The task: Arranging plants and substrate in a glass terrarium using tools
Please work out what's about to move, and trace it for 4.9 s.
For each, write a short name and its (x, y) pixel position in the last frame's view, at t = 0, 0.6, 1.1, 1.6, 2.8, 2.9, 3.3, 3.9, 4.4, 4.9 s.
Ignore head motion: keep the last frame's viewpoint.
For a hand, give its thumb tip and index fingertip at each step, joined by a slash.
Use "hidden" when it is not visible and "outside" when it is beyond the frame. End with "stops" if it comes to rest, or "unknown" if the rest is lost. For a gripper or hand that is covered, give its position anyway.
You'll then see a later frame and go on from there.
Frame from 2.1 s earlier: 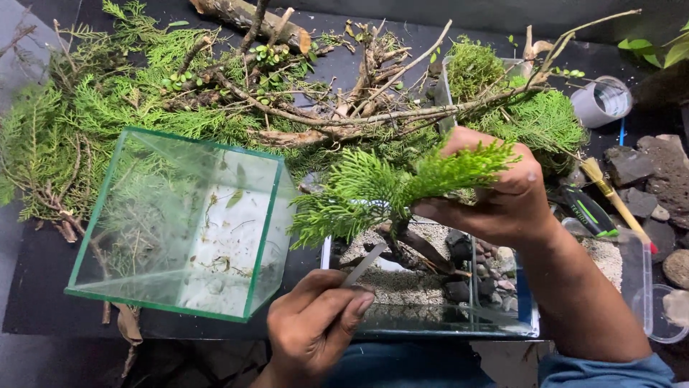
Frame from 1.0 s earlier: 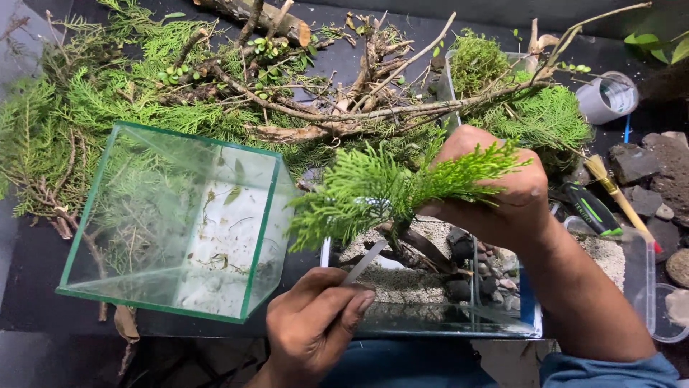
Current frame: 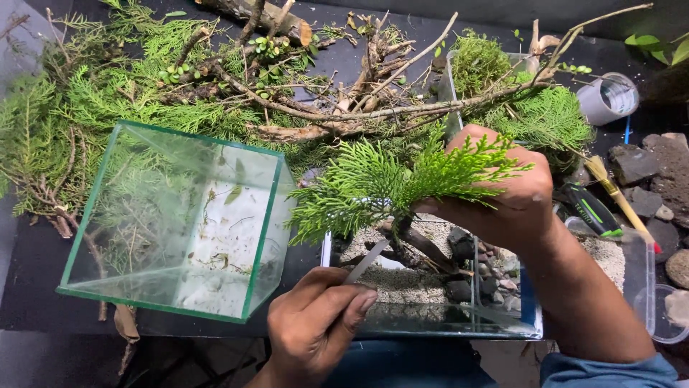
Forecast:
green conifer sprig: (461, 171) (460, 170) (464, 173) (472, 178) (487, 171) (489, 178) (476, 162) (466, 163) (459, 156) (415, 143)
left hand: (366, 298)/(370, 292) (366, 297)/(369, 291) (364, 299)/(370, 292) (365, 297)/(368, 290) (364, 298)/(368, 291) (364, 297)/(368, 290) (361, 298)/(369, 290) (392, 253)/(386, 219) (403, 237)/(393, 225) (400, 235)/(396, 223)
right hand: (412, 204)/(440, 195) (413, 202)/(437, 192) (417, 209)/(437, 185) (416, 208)/(442, 196) (465, 211)/(465, 198) (458, 207)/(462, 192) (428, 202)/(436, 185) (429, 197)/(447, 195) (431, 195)/(437, 183) (418, 196)/(416, 175)

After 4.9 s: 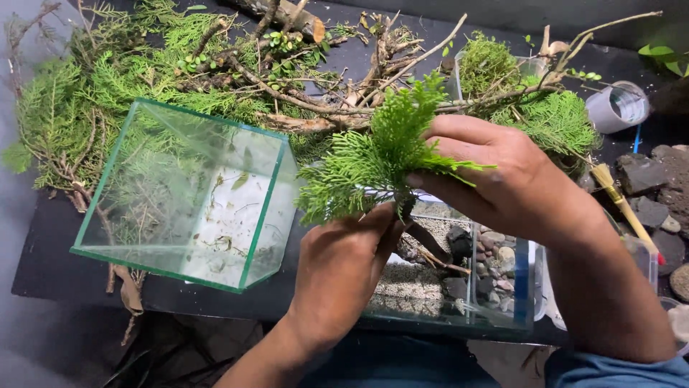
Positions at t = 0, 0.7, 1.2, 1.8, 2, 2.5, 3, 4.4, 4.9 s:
green conifer sprig: (415, 131) (420, 136) (421, 136) (441, 141) (429, 130) (429, 127) (436, 138) (440, 157) (442, 153)
left hand: (398, 223)/(395, 212) (401, 227)/(399, 225) (401, 225)/(398, 225) (400, 227)/(392, 233) (399, 231)/(394, 213) (406, 232)/(393, 206) (399, 230)/(394, 210) (399, 227)/(372, 267) (397, 224)/(391, 239)
right hand: (415, 182)/(414, 162) (421, 182)/(426, 168) (421, 183)/(421, 169) (424, 186)/(428, 170) (425, 200)/(443, 174) (441, 184)/(471, 168) (428, 189)/(419, 162) (423, 193)/(431, 183) (422, 190)/(441, 187)

